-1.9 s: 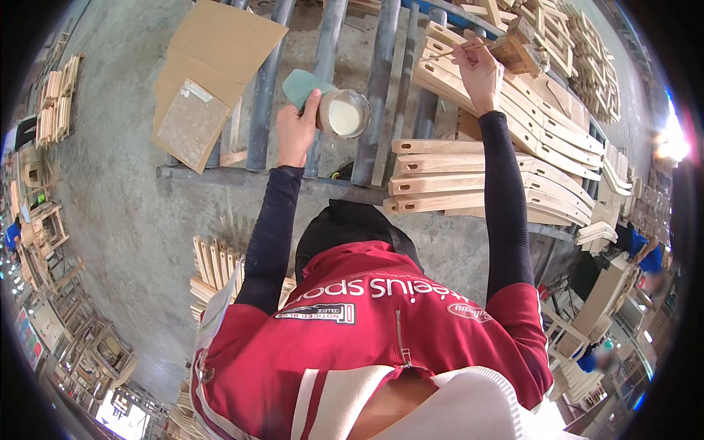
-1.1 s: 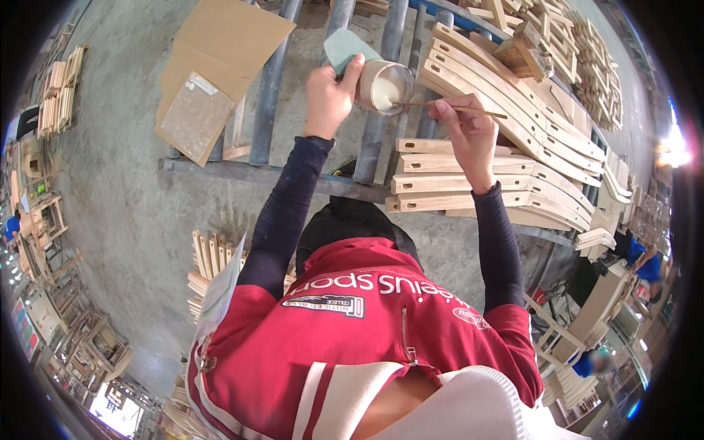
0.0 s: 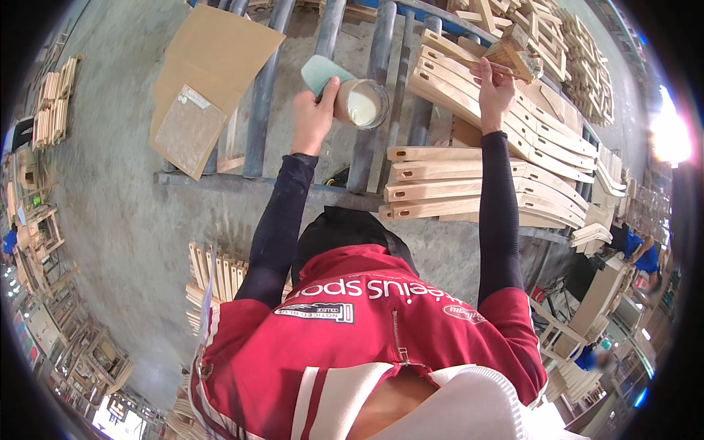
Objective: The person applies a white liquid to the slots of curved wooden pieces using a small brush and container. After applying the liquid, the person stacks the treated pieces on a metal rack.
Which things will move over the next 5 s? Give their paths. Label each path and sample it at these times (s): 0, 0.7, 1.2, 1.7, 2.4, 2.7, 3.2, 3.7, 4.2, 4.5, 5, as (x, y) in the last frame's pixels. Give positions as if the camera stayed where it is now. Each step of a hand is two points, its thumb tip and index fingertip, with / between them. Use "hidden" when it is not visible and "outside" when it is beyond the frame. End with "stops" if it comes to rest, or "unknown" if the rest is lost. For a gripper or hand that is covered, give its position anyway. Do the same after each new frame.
small glue cup with green flat handle: (361, 103) (341, 117) (336, 121) (325, 127) (316, 146) (321, 164) (373, 201) (466, 217) (506, 226) (511, 224) (500, 203)
thin wooden glue brush: (475, 65) (467, 62) (464, 56) (462, 40) (484, 69) (528, 157) (514, 236) (515, 270) (536, 261) (532, 260) (528, 231)
left hand: (335, 79)/(336, 96) (315, 95)/(320, 113) (308, 98)/(316, 112) (299, 106)/(305, 118) (296, 124)/(302, 134) (300, 146)/(305, 154) (357, 184)/(360, 187) (468, 194)/(454, 197) (512, 206)/(493, 210) (516, 205)/(499, 210) (502, 181)/(488, 186)
right hand: (482, 59)/(483, 63) (476, 56)/(476, 61) (473, 50)/(476, 57) (452, 39)/(460, 42) (475, 64)/(475, 64) (528, 149)/(526, 143) (517, 241)/(515, 235) (519, 269)/(517, 266) (533, 258)/(534, 256) (531, 257)/(530, 257) (535, 232)/(530, 230)

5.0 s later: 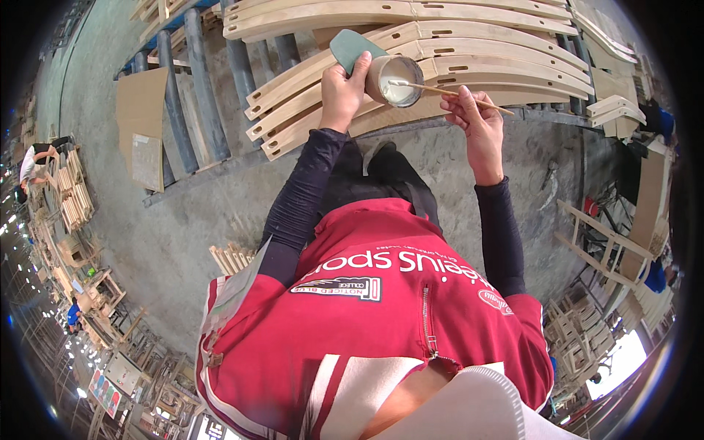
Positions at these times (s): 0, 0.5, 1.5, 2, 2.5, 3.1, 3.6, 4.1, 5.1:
small glue cup with green flat handle: (394, 80) (370, 80) (356, 83) (351, 85) (359, 74) (371, 71) (367, 75) (355, 80) (345, 82)
thin wooden glue brush: (453, 95) (468, 80) (460, 79) (451, 75) (457, 76) (430, 77) (448, 63) (448, 58) (432, 54)
left hand: (366, 54)/(368, 70) (343, 56)/(347, 71) (330, 62)/(334, 74) (325, 65)/(328, 74) (333, 50)/(335, 65) (347, 45)/(348, 57) (341, 52)/(344, 65) (327, 57)/(332, 71) (319, 63)/(322, 74)
right hand: (464, 91)/(459, 94) (471, 77)/(470, 78) (458, 74)/(460, 76) (443, 72)/(448, 74) (455, 73)/(455, 70) (444, 75)/(438, 73) (462, 64)/(456, 64) (447, 52)/(448, 54) (422, 51)/(429, 52)

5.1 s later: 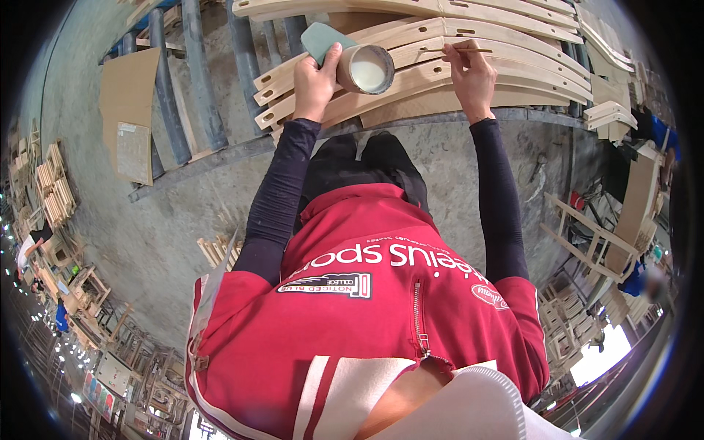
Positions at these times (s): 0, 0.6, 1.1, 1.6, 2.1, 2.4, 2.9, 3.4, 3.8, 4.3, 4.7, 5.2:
small glue cup with green flat handle: (365, 69) (370, 55) (392, 48) (396, 38) (375, 35) (371, 39) (369, 40) (351, 46) (326, 39) (369, 16) (388, 23) (395, 29)
thin wooden glue brush: (456, 51) (475, 49) (458, 63) (453, 45) (454, 3) (452, 4) (455, 0) outside outside (468, 34) (484, 60) (491, 68)
left hand: (340, 46)/(340, 59) (343, 31)/(341, 45) (368, 18)/(362, 34) (367, 13)/(362, 34) (345, 11)/(348, 26) (344, 17)/(345, 31) (341, 17)/(344, 34) (324, 25)/(327, 44) (306, 19)/(307, 33) outside/(355, 1) outside (393, 4)/(387, 6)
right hand: (448, 46)/(454, 48) (471, 46)/(470, 43) (453, 57)/(450, 57) (467, 41)/(458, 41) outside/(467, 3) outside/(460, 2) outside outside outside (459, 30)/(460, 36) (477, 56)/(478, 59) (484, 64)/(485, 65)

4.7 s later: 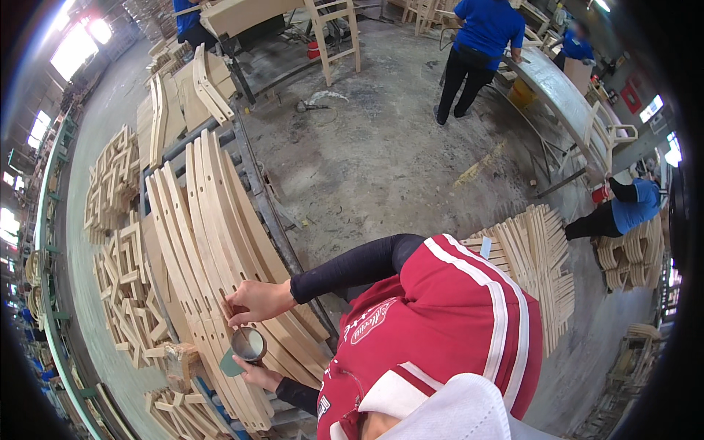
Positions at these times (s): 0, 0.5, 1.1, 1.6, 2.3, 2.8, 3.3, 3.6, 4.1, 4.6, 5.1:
small glue cup with green flat handle: (248, 344) (249, 340) (254, 349) (253, 350) (251, 343) (256, 346) (266, 343) (264, 346) (252, 347) stops
thin wooden glue brush: (233, 315) (234, 312) (236, 323) (237, 328) (237, 321) (238, 318) (241, 311) (243, 317) (237, 322) (231, 320) (211, 313)
left hand: (230, 356)/(234, 351) (233, 353)/(237, 348) (238, 362)/(244, 356) (237, 362)/(241, 356) (234, 356)/(238, 351) (239, 359)/(246, 352) (251, 360)/(263, 356) (250, 364)/(263, 360) (241, 366)/(249, 361) stops
right hand: (233, 325)/(235, 316) (235, 323)/(236, 314) (236, 330)/(239, 323) (236, 335)/(240, 324) (237, 330)/(237, 321) (239, 329)/(241, 321) (238, 315)/(240, 314) (239, 320)/(240, 317) (236, 328)/(239, 324) (221, 314)/(225, 313) (205, 310)/(208, 311)

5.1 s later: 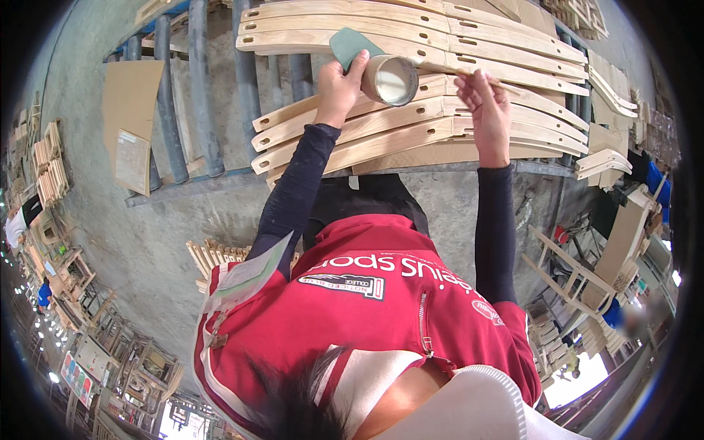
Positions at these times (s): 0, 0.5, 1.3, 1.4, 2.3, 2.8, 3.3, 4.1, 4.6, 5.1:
small glue cup with green flat handle: (388, 79) (372, 94) (368, 99) (366, 99) (358, 85) (380, 64) (382, 62) (362, 79) (357, 81) (351, 85)
thin wooden glue brush: (470, 75) (463, 42) (464, 36) (463, 34) (479, 36) (452, 75) (445, 66) (470, 22) (465, 20) (452, 11)
left hand: (365, 52)/(364, 68) (347, 68)/(348, 82) (343, 73)/(347, 86) (341, 74)/(345, 87) (329, 63)/(333, 77) (350, 37)/(352, 47) (349, 35)/(356, 50) (331, 55)/(337, 69) (326, 58)/(333, 72) (318, 63)/(326, 78)
right hand: (481, 74)/(472, 70) (473, 37)/(472, 41) (467, 32)/(467, 36) (457, 29)/(461, 32) (471, 30)/(469, 28) (445, 71)/(442, 70) (459, 61)/(452, 61) (472, 17)/(470, 23) (472, 15)/(473, 21) (445, 7)/(451, 12)

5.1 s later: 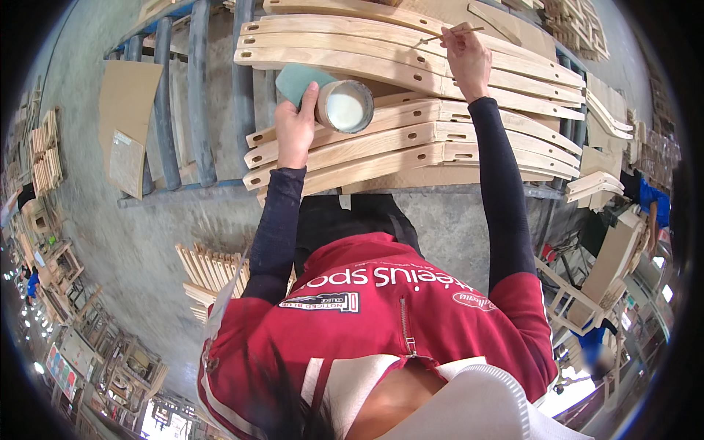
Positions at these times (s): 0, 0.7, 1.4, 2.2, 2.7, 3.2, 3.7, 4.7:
small glue cup with green flat handle: (344, 107) (331, 122) (366, 114) (429, 162) (448, 181) (461, 203) (455, 199) (416, 169)
thin wooden glue brush: (452, 34) (451, 41) (477, 180) (498, 264) (501, 281) (510, 293) (510, 292) (496, 226)
left hand: (313, 84)/(320, 98) (302, 99)/(306, 109) (367, 92)/(364, 95) (440, 148)/(435, 144) (460, 171)/(456, 165) (471, 198)/(468, 189) (466, 193)/(463, 184) (407, 144)/(405, 145)
right hand: (445, 30)/(451, 35) (458, 43)/(453, 37) (474, 179)/(470, 177) (498, 265)/(492, 260) (502, 282)/(498, 277) (510, 295)/(506, 290) (511, 294)/(507, 290) (501, 228)/(501, 223)

